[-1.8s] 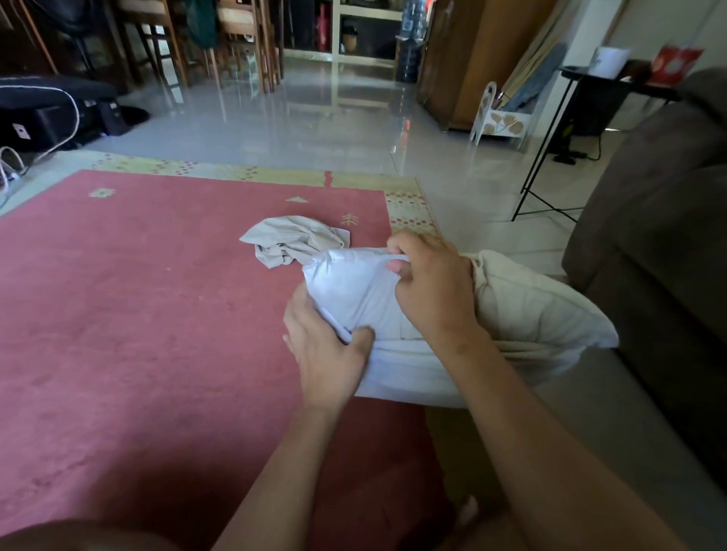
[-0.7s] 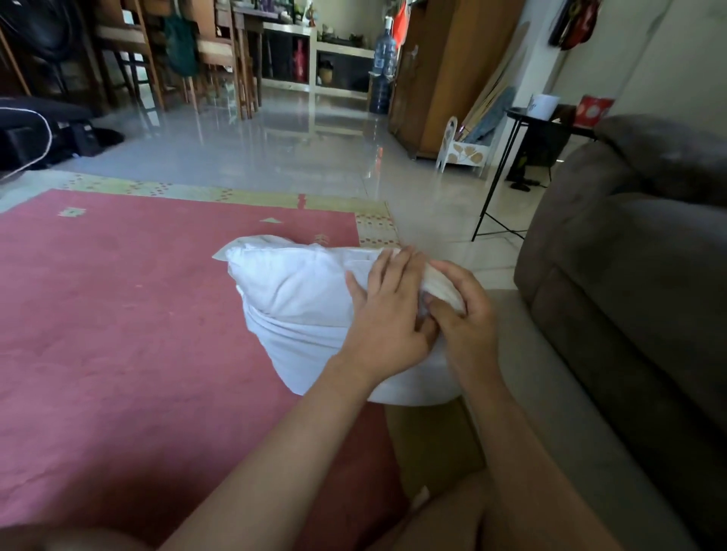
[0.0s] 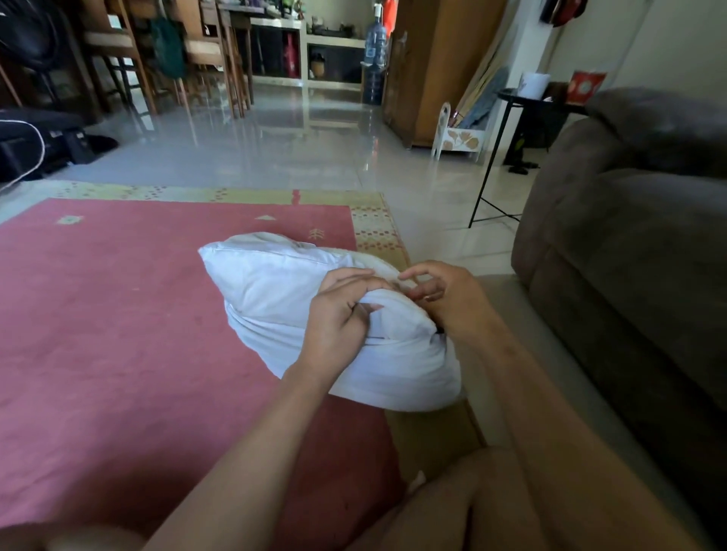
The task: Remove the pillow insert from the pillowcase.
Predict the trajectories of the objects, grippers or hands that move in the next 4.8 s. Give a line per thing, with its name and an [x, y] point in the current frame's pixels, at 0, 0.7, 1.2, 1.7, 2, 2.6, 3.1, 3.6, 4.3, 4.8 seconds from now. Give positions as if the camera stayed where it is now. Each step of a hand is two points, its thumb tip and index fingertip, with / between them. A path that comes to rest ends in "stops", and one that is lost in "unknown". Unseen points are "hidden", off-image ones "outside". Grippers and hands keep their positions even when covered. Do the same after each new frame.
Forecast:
white pillow insert: [312, 293] [339, 280] [356, 288] [358, 287] [346, 298] [353, 290] [393, 291] [392, 315] [373, 319] [375, 328]
white pillowcase with green leaf print: [363, 369] [352, 369] [354, 374] [373, 378] [350, 391] [361, 388] [346, 398] [334, 411] [357, 409] [363, 417]
left hand: [358, 310]/[387, 286] [335, 252]/[350, 250] [331, 238]/[345, 239] [341, 267]/[332, 230] [294, 268]/[260, 229] [290, 284]/[286, 267] [310, 297]/[308, 263] [286, 300]/[290, 294] [336, 365]/[326, 345] [334, 405]/[331, 387]
right hand: [413, 307]/[401, 280] [369, 348]/[385, 311] [391, 364]/[388, 346] [378, 293]/[390, 265] [387, 320]/[393, 282] [379, 316]/[350, 259] [292, 264]/[322, 238] [297, 262]/[327, 252] [311, 233]/[338, 237] [338, 219]/[358, 219]

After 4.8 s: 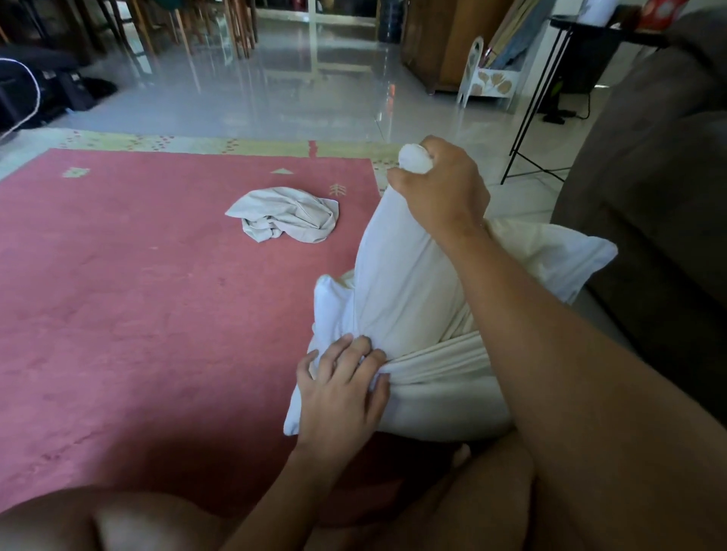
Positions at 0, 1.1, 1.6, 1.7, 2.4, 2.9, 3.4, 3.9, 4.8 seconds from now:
white pillow insert: [432, 298] [375, 261] [399, 275] [395, 275] [406, 279] [410, 301] [406, 272] [408, 145] [321, 275]
white pillowcase with green leaf print: [415, 392] [384, 366] [365, 364] [363, 365] [374, 371] [365, 377] [364, 373] [426, 370] [363, 409]
left hand: [382, 377]/[378, 359] [440, 293]/[420, 271] [452, 348]/[449, 321] [453, 350]/[452, 331] [474, 359]/[449, 317] [454, 416]/[453, 374] [460, 357]/[423, 313] [359, 234]/[351, 209] [299, 270]/[242, 237]
right hand: [392, 170]/[415, 169] [422, 346]/[434, 353] [445, 288]/[475, 293] [439, 296]/[480, 294] [445, 273]/[474, 271] [457, 278]/[481, 273] [444, 248]/[478, 247] [348, 197]/[379, 148] [386, 306]/[378, 288]

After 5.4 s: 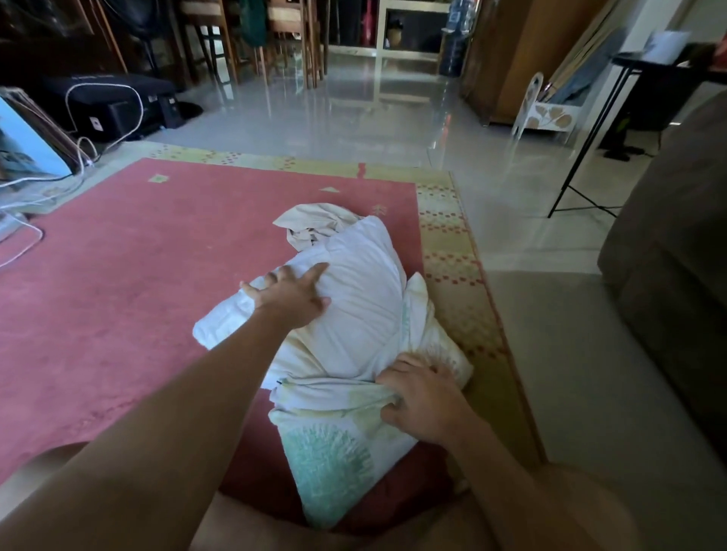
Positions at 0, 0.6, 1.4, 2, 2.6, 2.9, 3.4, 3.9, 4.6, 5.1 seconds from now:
white pillow insert: [341, 312] [335, 318] [387, 279] [400, 256] [415, 278] [386, 273] [398, 270] [343, 232] [320, 243] [383, 246]
white pillowcase with green leaf print: [363, 426] [361, 418] [368, 414] [400, 365] [380, 360] [372, 355] [368, 359] [385, 359] [361, 355] [371, 370]
left hand: [329, 296]/[321, 261] [364, 267]/[321, 240] [360, 216]/[324, 232] [520, 270]/[527, 189] [443, 241]/[451, 189] [379, 219]/[373, 167] [413, 237]/[418, 185] [386, 302]/[399, 284] [328, 269]/[340, 252] [397, 244]/[411, 200]
right hand: [383, 408]/[375, 379] [372, 368]/[372, 369] [456, 293]/[478, 275] [457, 322]/[465, 299] [469, 323]/[470, 335] [459, 330]/[463, 340] [441, 329]/[434, 313] [421, 320]/[426, 310] [418, 332]/[430, 344] [406, 328]/[416, 294]

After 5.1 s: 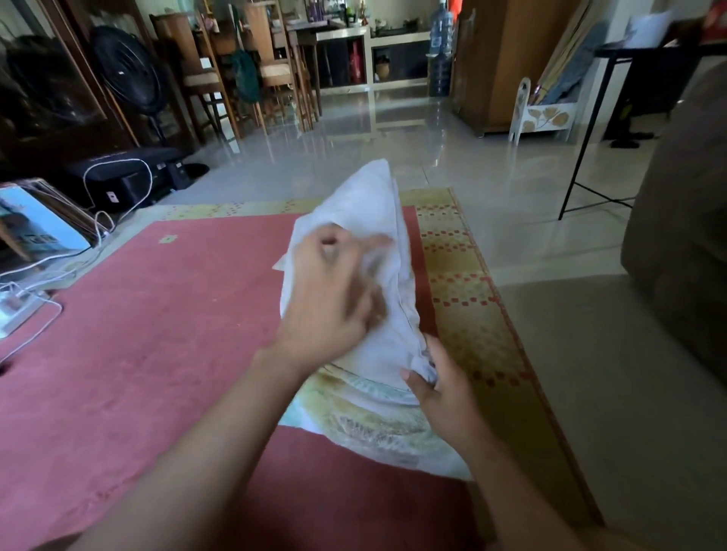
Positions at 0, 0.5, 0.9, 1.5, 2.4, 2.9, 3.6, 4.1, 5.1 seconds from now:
white pillow insert: [354, 290] [356, 318] [340, 275] [334, 315] [341, 344] [331, 339] [338, 363] [327, 363] [329, 339]
white pillowcase with green leaf print: [369, 423] [374, 437] [345, 435] [372, 432] [390, 439] [389, 438] [396, 438] [385, 451] [384, 436]
left hand: [369, 286]/[377, 237] [362, 228]/[347, 219] [304, 185]/[260, 143] [311, 244]/[286, 207] [313, 316]/[297, 282] [455, 279]/[418, 196] [353, 296]/[300, 292] [294, 274]/[245, 281] [361, 363]/[342, 323]
right hand: [403, 370]/[409, 331] [408, 395]/[398, 350] [386, 390]/[381, 365] [356, 412]/[352, 399] [439, 334]/[452, 302] [439, 346]/[436, 324] [459, 360]/[467, 350] [472, 379]/[459, 360] [357, 468]/[374, 430]

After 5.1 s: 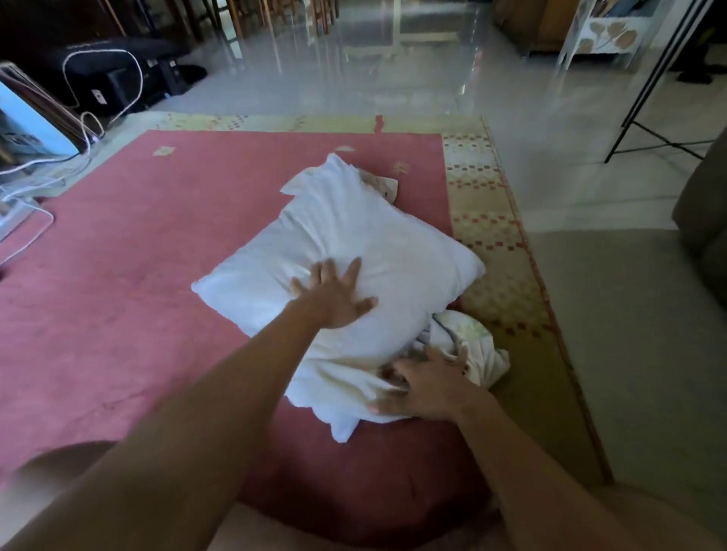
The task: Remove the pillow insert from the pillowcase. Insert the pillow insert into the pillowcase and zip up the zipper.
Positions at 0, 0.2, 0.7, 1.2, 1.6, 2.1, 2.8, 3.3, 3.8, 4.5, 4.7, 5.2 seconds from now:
white pillow insert: [341, 273] [337, 274] [338, 270] [324, 285] [323, 292] [323, 292] [323, 292] [323, 292] [323, 292] [325, 286] [326, 287] [384, 327]
white pillowcase with green leaf print: [403, 381] [413, 386] [416, 390] [446, 403] [452, 402] [458, 389] [641, 331] [690, 377] [665, 357] stops
left hand: [378, 301]/[358, 256] [383, 365]/[360, 287] [334, 315]/[341, 275] [377, 382]/[363, 326] [372, 445]/[372, 386] [461, 343]/[444, 283] [479, 400]/[462, 352] [478, 397]/[463, 351] [457, 399]/[461, 361] [283, 292]/[241, 272] [294, 301]/[253, 282] [315, 331]/[323, 312]
right hand: [370, 407]/[386, 369] [387, 402]/[388, 379] [435, 420]/[447, 415] [456, 404]/[453, 360] [435, 391]/[464, 334] [453, 319]/[463, 322] [702, 285]/[718, 275] [602, 367]/[622, 341] [534, 311]/[529, 290] [334, 327]/[392, 293] [346, 292]/[404, 282] [455, 327]/[477, 296]

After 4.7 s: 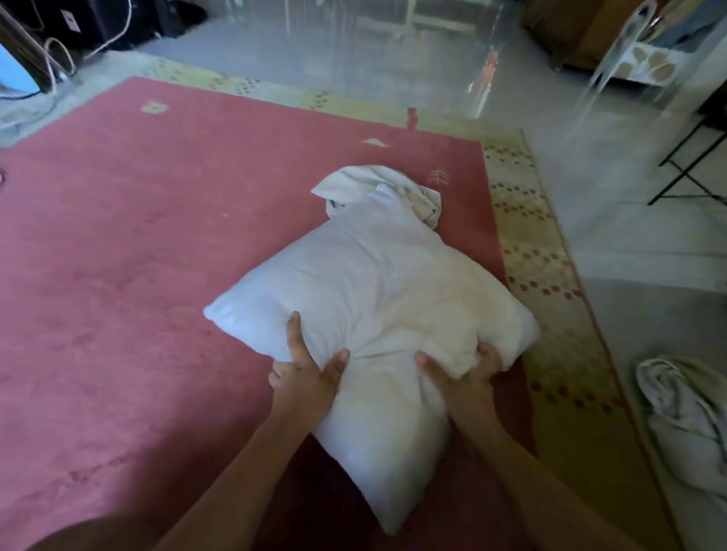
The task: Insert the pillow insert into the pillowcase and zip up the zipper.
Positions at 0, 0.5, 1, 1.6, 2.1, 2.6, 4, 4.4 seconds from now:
white pillow insert: [375, 329] [447, 392] [443, 399] [425, 410] [411, 401] stops
plain beige zippered pillowcase: [375, 187] [375, 187] [375, 187] [375, 187] [375, 187] [376, 210] [545, 346] [551, 396]
left hand: [342, 349]/[287, 316] [396, 420]/[400, 388] [360, 446]/[324, 379] [388, 376]/[371, 328] [383, 375]/[366, 320] [382, 378]/[366, 321] outside [723, 103]/[630, 76]
right hand: [418, 354]/[476, 338] [550, 414]/[569, 372] [521, 416]/[560, 372] [422, 319]/[437, 298] [381, 249]/[398, 225] [407, 200]/[408, 200] [656, 447]/outside outside

